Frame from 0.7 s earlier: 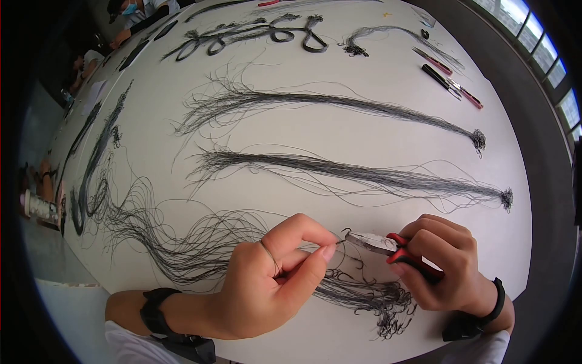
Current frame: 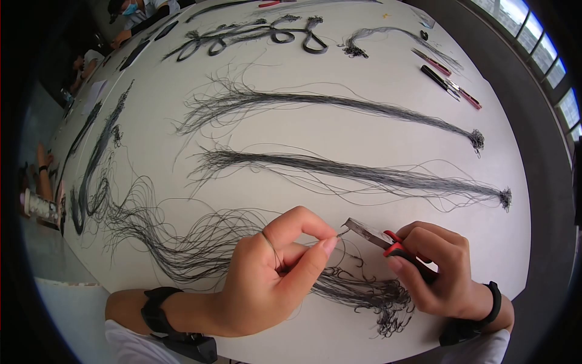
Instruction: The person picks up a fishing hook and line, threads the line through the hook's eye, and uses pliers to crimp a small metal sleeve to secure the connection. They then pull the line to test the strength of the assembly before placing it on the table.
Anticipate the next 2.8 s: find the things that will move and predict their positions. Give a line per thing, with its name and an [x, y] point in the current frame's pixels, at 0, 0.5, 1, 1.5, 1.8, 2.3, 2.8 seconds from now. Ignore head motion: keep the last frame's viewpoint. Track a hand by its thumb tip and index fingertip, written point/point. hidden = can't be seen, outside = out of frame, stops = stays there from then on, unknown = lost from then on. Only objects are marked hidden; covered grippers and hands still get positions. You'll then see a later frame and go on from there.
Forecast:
red and black handled pliers: [389, 245] [449, 177] [396, 240] [392, 251] [388, 254] [392, 250] [394, 241]
fishing hook with black line: [344, 231] [338, 273] [346, 233] [350, 245] [350, 250] [350, 246] [345, 237]
left hand: [324, 248]/[325, 243] [326, 286]/[329, 276] [326, 244]/[328, 242] [328, 253]/[333, 248] [329, 253]/[334, 248] [328, 255]/[336, 251] [328, 254]/[331, 246]
right hand: [388, 262]/[404, 260] [438, 197]/[445, 208] [396, 265]/[408, 252] [393, 271]/[407, 266] [391, 270]/[406, 269] [393, 268]/[405, 264] [386, 268]/[405, 256]

